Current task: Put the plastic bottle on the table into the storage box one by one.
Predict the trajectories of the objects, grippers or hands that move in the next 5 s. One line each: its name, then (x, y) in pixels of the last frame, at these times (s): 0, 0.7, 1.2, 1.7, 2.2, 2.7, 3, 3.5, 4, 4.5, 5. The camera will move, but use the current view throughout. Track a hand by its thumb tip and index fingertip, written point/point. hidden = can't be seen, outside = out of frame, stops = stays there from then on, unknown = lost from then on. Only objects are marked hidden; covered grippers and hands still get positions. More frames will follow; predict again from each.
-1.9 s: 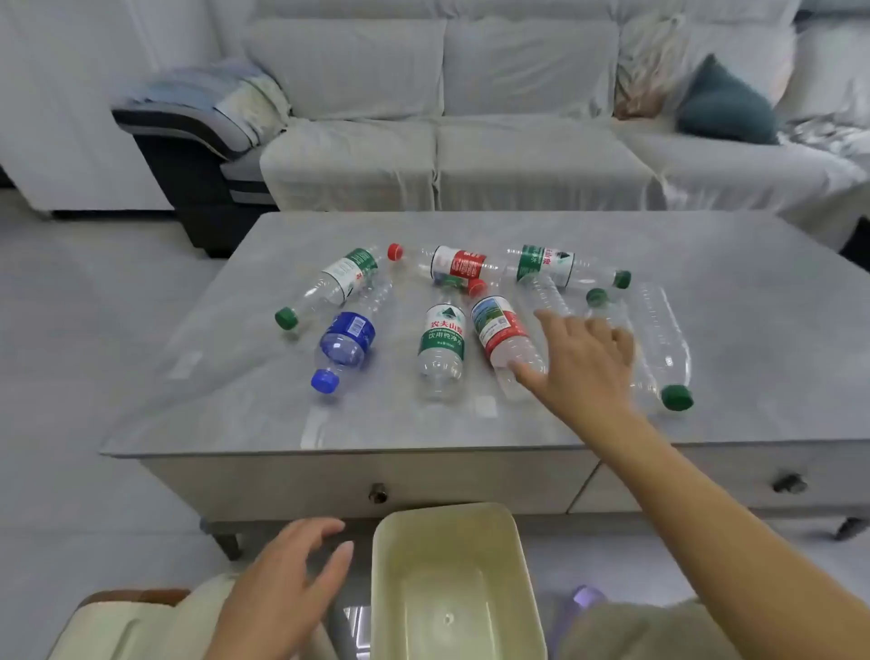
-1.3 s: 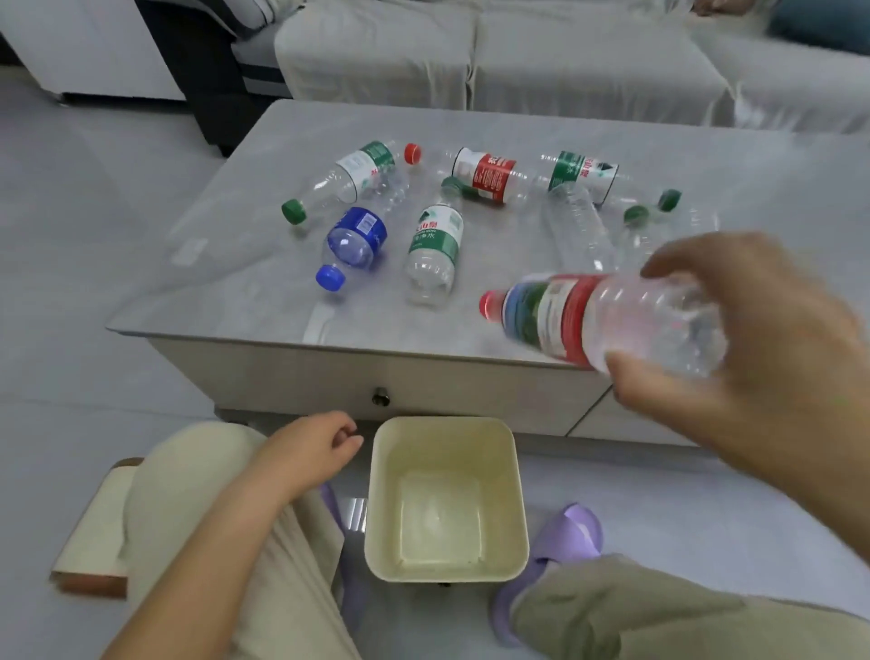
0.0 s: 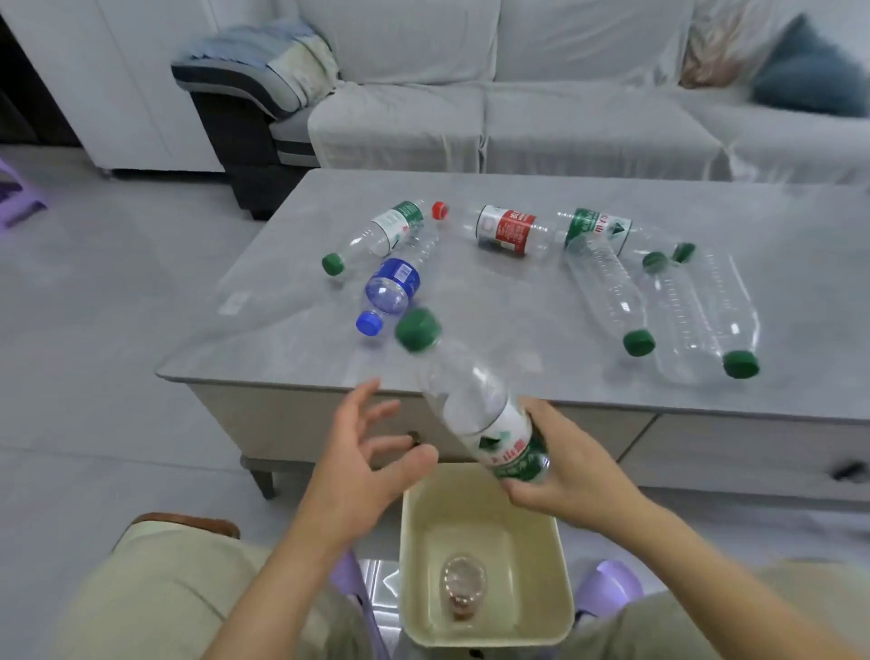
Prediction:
green-label water bottle: (480, 404) (434, 537) (476, 546) (471, 534) (471, 534) (490, 531) (509, 550) (512, 548) stops
clear unlabeled bottle with green cap: (609, 293) (609, 293) (599, 288) (527, 536) (489, 576) (485, 574) (481, 576) (475, 578) (469, 581) (455, 557) (455, 557)
clear unlabeled bottle with green cap: (680, 321) (680, 321) (680, 321) (680, 321) (680, 321) (680, 321) (680, 321) (496, 506) stops
clear unlabeled bottle with green cap: (726, 310) (726, 310) (726, 310) (726, 310) (726, 310) (726, 310) (726, 310) (726, 310) (726, 310) (624, 438) (545, 580)
left hand: (432, 462)/(397, 390) (448, 511)/(421, 479) (433, 511)/(415, 486) (436, 540)/(431, 541) (453, 510)/(444, 522) (478, 500)/(465, 494) (530, 563)/(511, 527) (509, 581)/(494, 566) (461, 574)/(451, 580) (425, 547)/(428, 553) (419, 487)/(415, 480)
right hand: (502, 486)/(498, 419) (634, 327)/(660, 291) (608, 322)/(636, 291) (538, 526)/(549, 492) (562, 496)/(565, 455) (722, 339)/(743, 341) (657, 344)/(710, 304) (476, 510)/(485, 449) (737, 330)/(791, 301) (699, 381)/(693, 380) (523, 409)/(523, 400)

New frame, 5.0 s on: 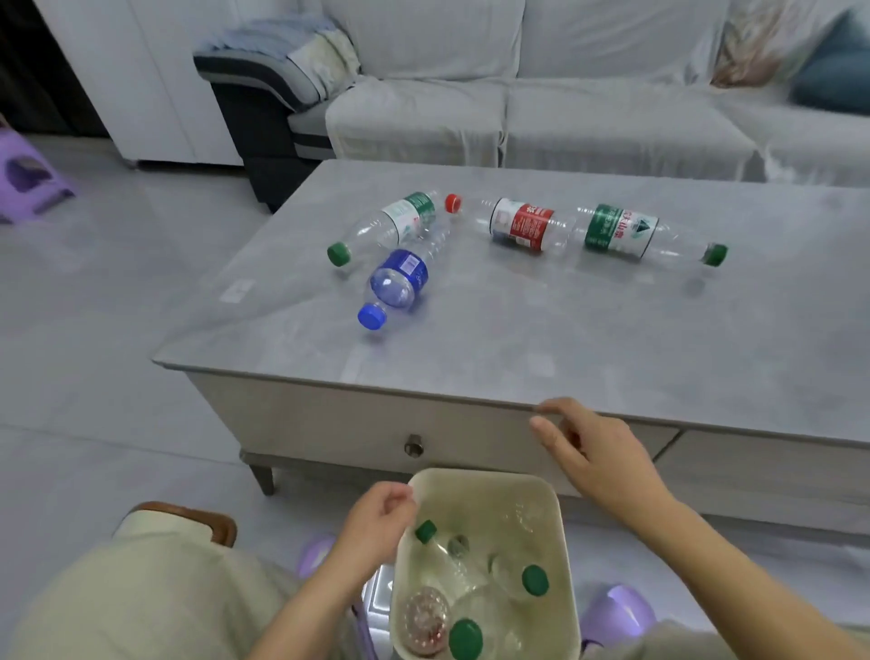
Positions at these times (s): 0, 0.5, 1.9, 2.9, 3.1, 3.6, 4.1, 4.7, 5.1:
clear unlabeled bottle with green cap: (451, 563) (451, 563) (467, 584) (535, 519) stops
blue-label bottle: (401, 278) (403, 263) (551, 492) (441, 526) stops
red-label bottle: (518, 223) (518, 223) (518, 223) (518, 223) (518, 223) (550, 260) (597, 315) (484, 595) (484, 595)
left hand: (418, 495)/(415, 488) (409, 440)/(413, 441) (464, 520)/(450, 532) (485, 578)/(469, 583) unknown
right hand: (534, 418)/(535, 408) (411, 343)/(387, 324) (554, 448)/(561, 446) (527, 393)/(526, 387) unknown

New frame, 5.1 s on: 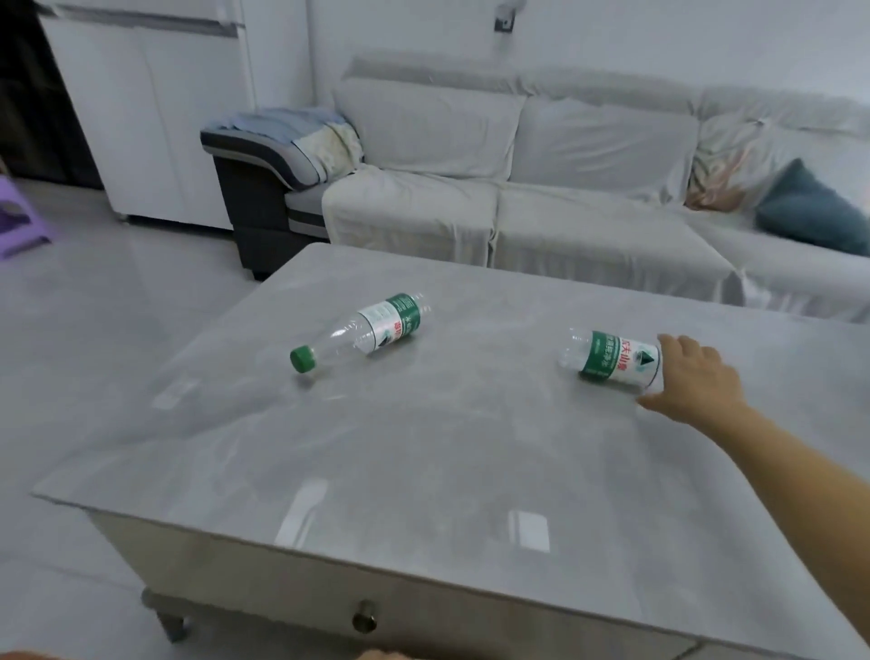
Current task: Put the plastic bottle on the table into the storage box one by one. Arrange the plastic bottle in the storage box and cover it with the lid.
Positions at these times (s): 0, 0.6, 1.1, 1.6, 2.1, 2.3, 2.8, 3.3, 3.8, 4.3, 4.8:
green-label water bottle: (368, 331) (368, 331) (368, 331) (379, 323) (393, 336) (384, 387) outside outside outside outside outside
green-label water bottle: (646, 365) (647, 404) (659, 437) (645, 405) (661, 433) (693, 496) outside outside outside outside outside
left hand: outside (488, 598)/(487, 591) (319, 396)/(317, 389) (387, 333)/(360, 295) (423, 357)/(394, 341) (412, 420)/(390, 368) outside outside outside outside outside
right hand: (638, 400)/(667, 338) (640, 427)/(639, 382) (625, 471)/(644, 404) (598, 414)/(616, 377) (614, 447)/(637, 390) (629, 511)/(667, 464) outside outside outside outside outside

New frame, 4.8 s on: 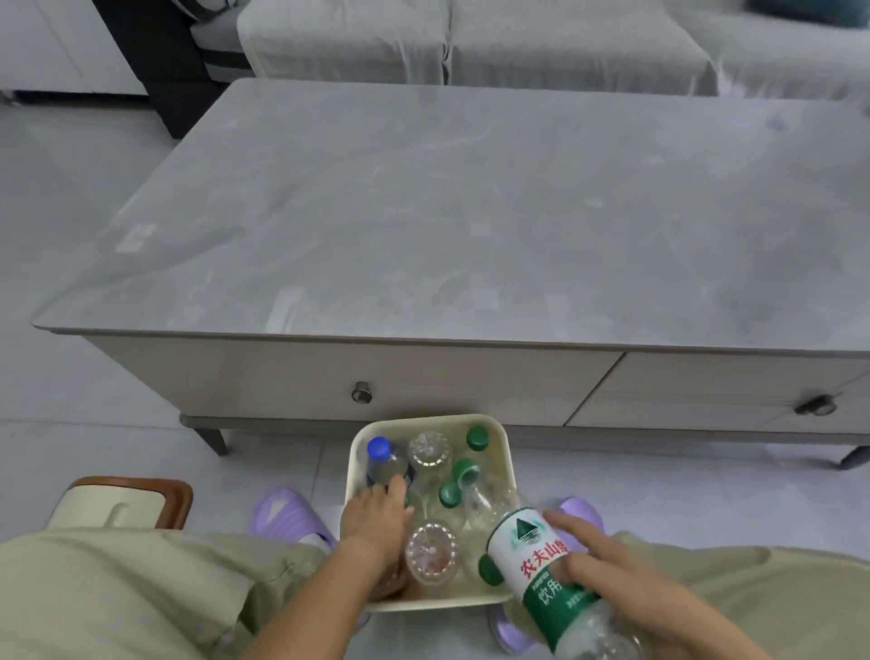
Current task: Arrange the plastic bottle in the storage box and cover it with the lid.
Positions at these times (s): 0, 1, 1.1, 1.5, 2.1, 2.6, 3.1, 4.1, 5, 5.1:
green-label water bottle: (409, 510) (197, 610) stops
green-label water bottle: (530, 555) (364, 512) (350, 508) (297, 494) stops
cream storage box: (432, 512) (432, 512) (432, 512) (432, 512) (432, 512) (432, 512) (432, 512) (235, 594) (176, 566) (175, 564)
cream swing lid with brown rim: (120, 506) (120, 506) (120, 506) (120, 506) (120, 506) (120, 506) (120, 506) (120, 506) (85, 543) (86, 540)
left hand: (409, 502)/(397, 489) (474, 613)/(450, 540) (466, 561)/(438, 510) (464, 534)/(429, 493) (451, 535)/(430, 485) (425, 532)/(387, 490) (424, 530)/(389, 488) outside (38, 565)/(2, 566) (77, 564)/(29, 556)
right hand: (553, 587)/(531, 513) (472, 516)/(471, 489) (475, 506)/(472, 477) (466, 484)/(477, 453) (450, 503)/(478, 472) (436, 545)/(459, 492) (431, 537)/(453, 486) (307, 526)/(297, 530) (231, 481)/(227, 465) (229, 482)/(228, 465)

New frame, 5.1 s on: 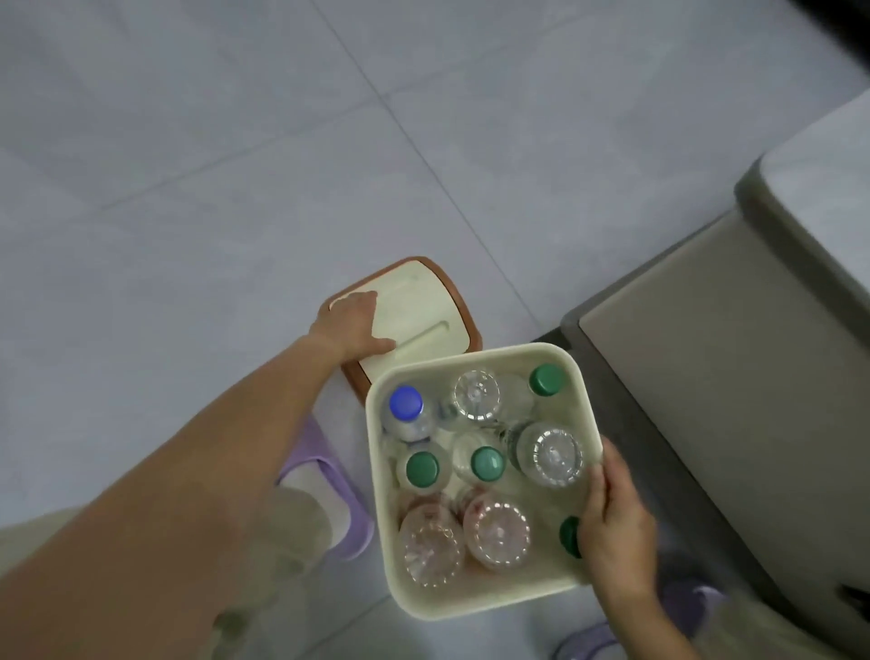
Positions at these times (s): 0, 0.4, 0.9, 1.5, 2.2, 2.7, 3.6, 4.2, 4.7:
cream storage box: (485, 479) (481, 480) (488, 473) outside (508, 651) (503, 646) (496, 637) (481, 350) (518, 227)
cream swing lid with brown rim: (404, 320) (389, 320) (281, 191) (503, 445) (493, 448) (490, 455) (483, 440) (464, 245) (597, 179)
left hand: (396, 344)/(371, 293) (386, 348)/(378, 287) (291, 285)/(250, 147) (482, 543)/(503, 406) (488, 522)/(496, 401) (481, 536)/(406, 407) (423, 503)/(405, 479) (443, 232)/(379, 200) (547, 138)/(537, 213)
right hand: (592, 469)/(592, 436) (594, 467)/(592, 437) (594, 460)/(579, 444) (738, 574)/(691, 515) (609, 616)/(643, 506) (589, 486)/(634, 406) (542, 530)/(634, 421) (500, 169)/(566, 132) (572, 111)/(611, 87)

